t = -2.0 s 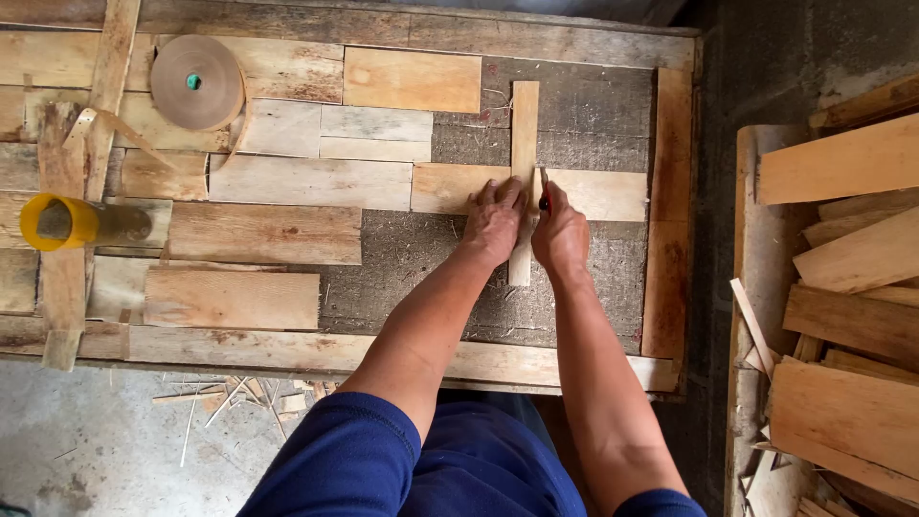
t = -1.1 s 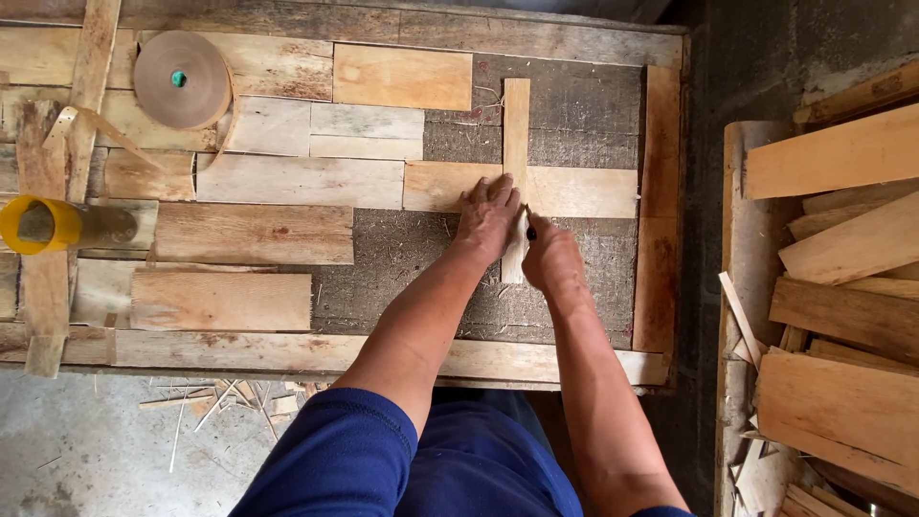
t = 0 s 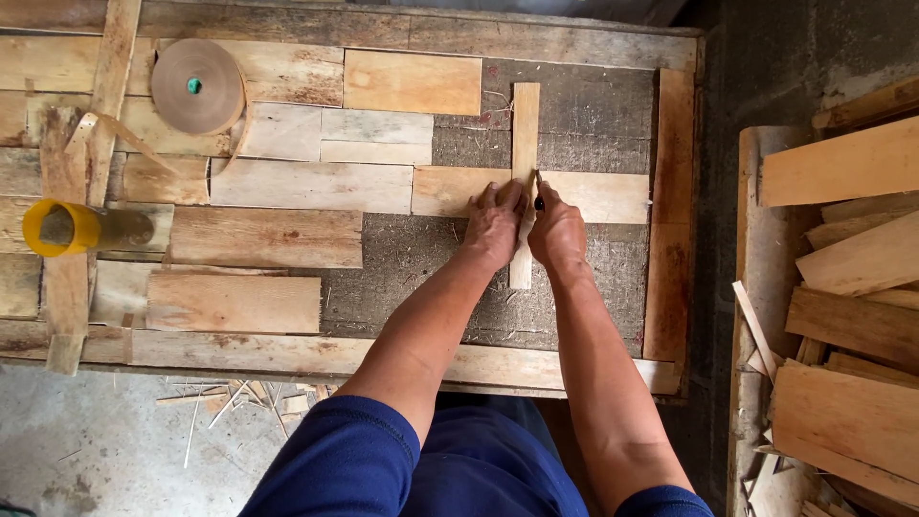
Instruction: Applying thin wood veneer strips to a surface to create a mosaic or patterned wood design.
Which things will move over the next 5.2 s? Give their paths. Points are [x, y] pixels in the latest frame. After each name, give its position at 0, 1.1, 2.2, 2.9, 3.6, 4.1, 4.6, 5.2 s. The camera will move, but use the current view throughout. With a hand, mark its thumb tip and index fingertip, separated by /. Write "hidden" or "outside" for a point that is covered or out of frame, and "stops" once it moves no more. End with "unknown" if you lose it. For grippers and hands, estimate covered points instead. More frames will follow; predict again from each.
red utility knife: [540, 197] [562, 253] [633, 261] [578, 164] [583, 229] [567, 237] [561, 256] [456, 283]
narrow wooden straightedge strip: [523, 182] [522, 189] [600, 203] [600, 206] [602, 190] stops
strip of brown paper tape: [85, 125] [85, 125] [85, 125] [85, 125] [85, 125] [85, 125] [85, 125] [124, 139]
left hand: [504, 237]/[525, 198] [515, 248]/[523, 193] [485, 232]/[500, 204] [483, 237]/[501, 205] [493, 232]/[496, 212] [470, 261]/[475, 232] [127, 260]/[111, 249] [112, 145]/[120, 144]
right hand: [545, 207]/[544, 184] [506, 279]/[539, 267] [567, 284]/[608, 274] [563, 244]/[572, 190] [558, 259]/[557, 247] [556, 271]/[558, 259] [555, 267]/[560, 264] [450, 296]/[453, 295]

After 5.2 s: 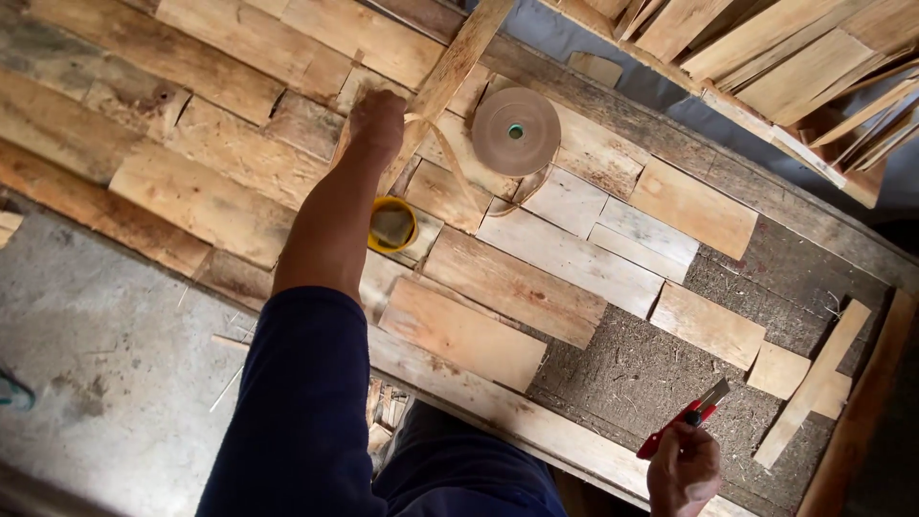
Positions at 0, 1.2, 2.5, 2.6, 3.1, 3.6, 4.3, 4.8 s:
red utility knife: [686, 419] [437, 257] [362, 261] [359, 260] [376, 259] [422, 274] [634, 359] [609, 374]
strip of brown paper tape: [412, 118] [419, 194] [388, 242] [389, 242] [396, 239] [392, 234] [375, 225] [386, 244]
left hand: [393, 115]/[397, 116] [403, 193]/[411, 186] [394, 252]/[412, 217] [394, 252]/[414, 218] [402, 248]/[420, 215] [396, 239]/[413, 200] [363, 210]/[359, 199] [397, 254]/[389, 242]
right hand: [675, 428]/[677, 428] [494, 267]/[474, 238] [441, 263]/[420, 238] [435, 261]/[417, 236] [450, 262]/[430, 240] [485, 284]/[463, 259] [625, 377]/[633, 377] [506, 299]/[505, 291]

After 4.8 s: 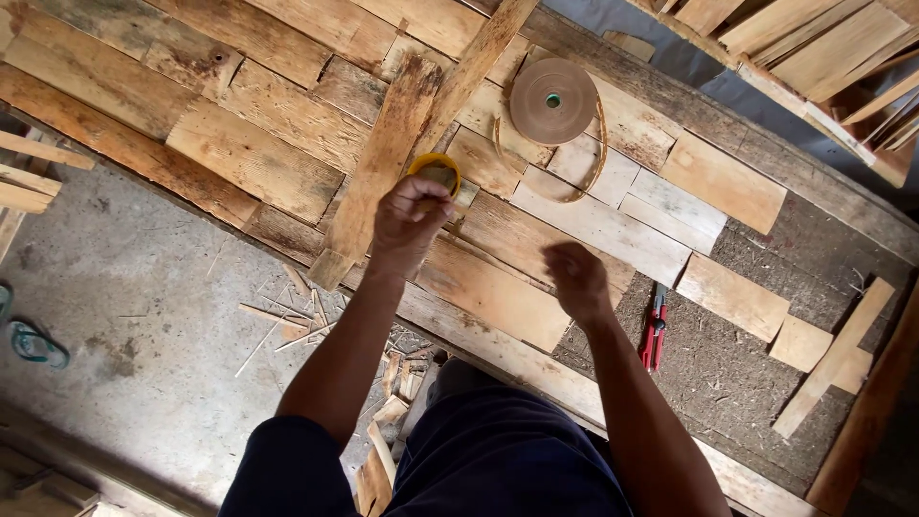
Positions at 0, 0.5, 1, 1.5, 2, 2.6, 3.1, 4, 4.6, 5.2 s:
strip of brown paper tape: [441, 197] [438, 196] [444, 185] [442, 183] [452, 171] [452, 185] [438, 178] [433, 188] [420, 178] [362, 202]
left hand: [451, 207]/[444, 194] [438, 199]/[407, 140] [418, 194]/[376, 164] [454, 179]/[406, 191] [424, 182]/[411, 184] [451, 179]/[411, 190] [426, 184]/[391, 166] [413, 190]/[384, 188] [400, 183]/[379, 183] [353, 204]/[339, 197]
right hand: [549, 259]/[545, 252] [462, 185]/[462, 193] [465, 178]/[475, 170] [466, 182]/[481, 165] [478, 164]/[497, 148] [476, 191]/[494, 171] [470, 176]/[489, 147] [439, 237]/[423, 178] [451, 224]/[447, 161] [498, 237]/[509, 183]

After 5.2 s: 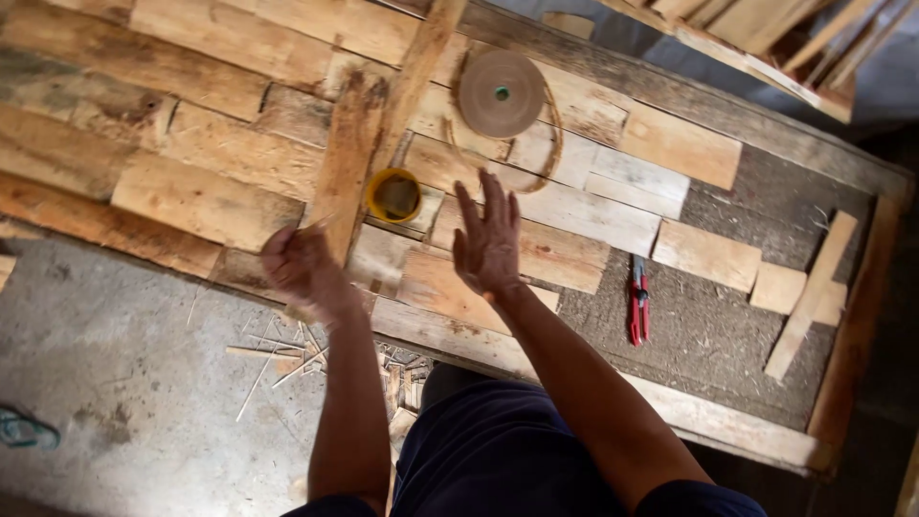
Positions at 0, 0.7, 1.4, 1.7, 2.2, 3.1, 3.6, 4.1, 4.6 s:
red utility knife: [638, 302] [650, 296] [671, 329] stops
light rectangular veneer piece: [707, 254] [707, 254] [707, 254] [707, 254] [707, 254] [707, 254] [707, 254] [731, 247] [741, 250]
strip of brown paper tape: [316, 230] [555, 283] [694, 253] [707, 248] [690, 219] [675, 213] stops
left hand: [306, 234]/[290, 230] [555, 269]/[533, 222] [689, 256]/[662, 230] [704, 248]/[674, 226] [688, 217]/[686, 225] [671, 217]/[672, 223] [684, 205]/[680, 227] [667, 216]/[669, 228] [676, 214]/[677, 226]
right hand: [461, 234]/[460, 180] [645, 305]/[657, 292] [731, 253]/[723, 251] [729, 244]/[724, 244] [703, 211]/[702, 212] [681, 205]/[681, 205] [680, 204]/[680, 203] [677, 206]/[676, 206] [679, 198]/[681, 199]

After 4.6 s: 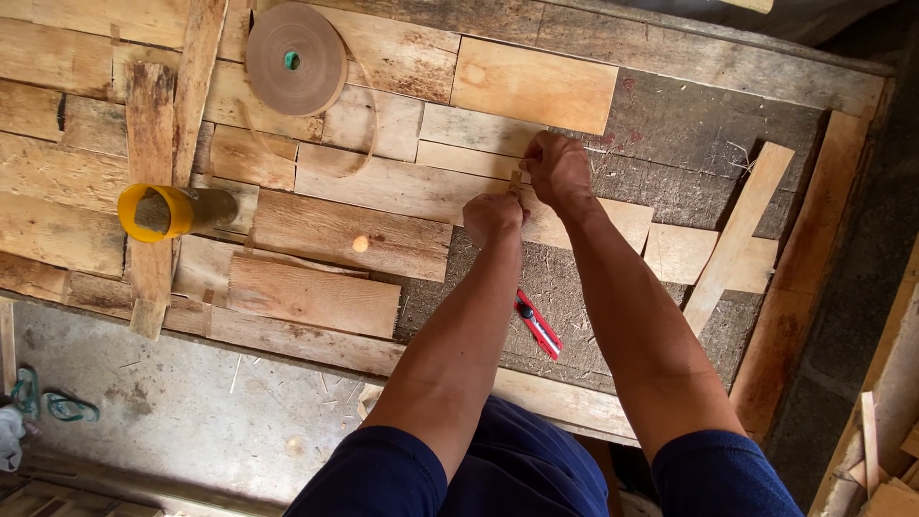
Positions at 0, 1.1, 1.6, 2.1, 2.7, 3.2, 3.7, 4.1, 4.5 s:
red utility knife: [534, 323] [534, 323] [534, 323] [534, 323] [525, 313] [557, 197] [546, 191] stops
left hand: [513, 184]/[514, 201] [483, 190]/[504, 198] [480, 189]/[504, 195] [498, 187]/[501, 189] [502, 195]/[508, 198] [503, 198]/[503, 196] [503, 191]/[495, 186] [505, 187]/[495, 182] [504, 183]/[495, 180]
right hand: [526, 161]/[529, 162] [509, 173]/[527, 157] [503, 179]/[524, 155] [546, 198]/[545, 204] [542, 329]/[550, 314] [565, 223]/[571, 218] [556, 217]/[566, 200] [564, 212]/[571, 197] [575, 220]/[577, 194]

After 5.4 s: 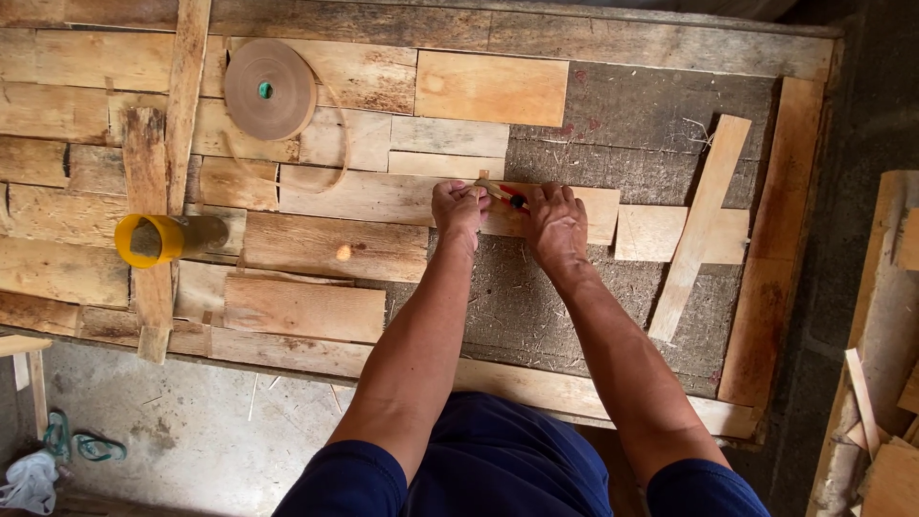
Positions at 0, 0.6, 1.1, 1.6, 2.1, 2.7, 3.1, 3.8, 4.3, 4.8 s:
red utility knife: [511, 198] [509, 201] [504, 202] [503, 202] [521, 249] [492, 289] stops
strip of brown paper tape: [472, 187] [472, 191] [472, 193] [471, 195] [463, 210] [469, 217] [472, 216] [455, 201] [391, 222] [370, 222]
left hand: [478, 191]/[466, 185] [474, 194]/[465, 188] [474, 196]/[464, 187] [472, 197]/[463, 187] [449, 198]/[446, 191] [470, 213]/[438, 179] [459, 211]/[436, 178] [452, 205]/[400, 162] [395, 228]/[342, 173] [384, 229]/[330, 177]
right hand: [534, 215]/[538, 194] [514, 216]/[532, 197] [531, 216]/[531, 196] [529, 213]/[530, 202] [541, 265]/[540, 244] [499, 206]/[494, 202] [509, 217]/[482, 196] [461, 192]/[461, 191] [392, 207]/[400, 216] [378, 207]/[383, 212]

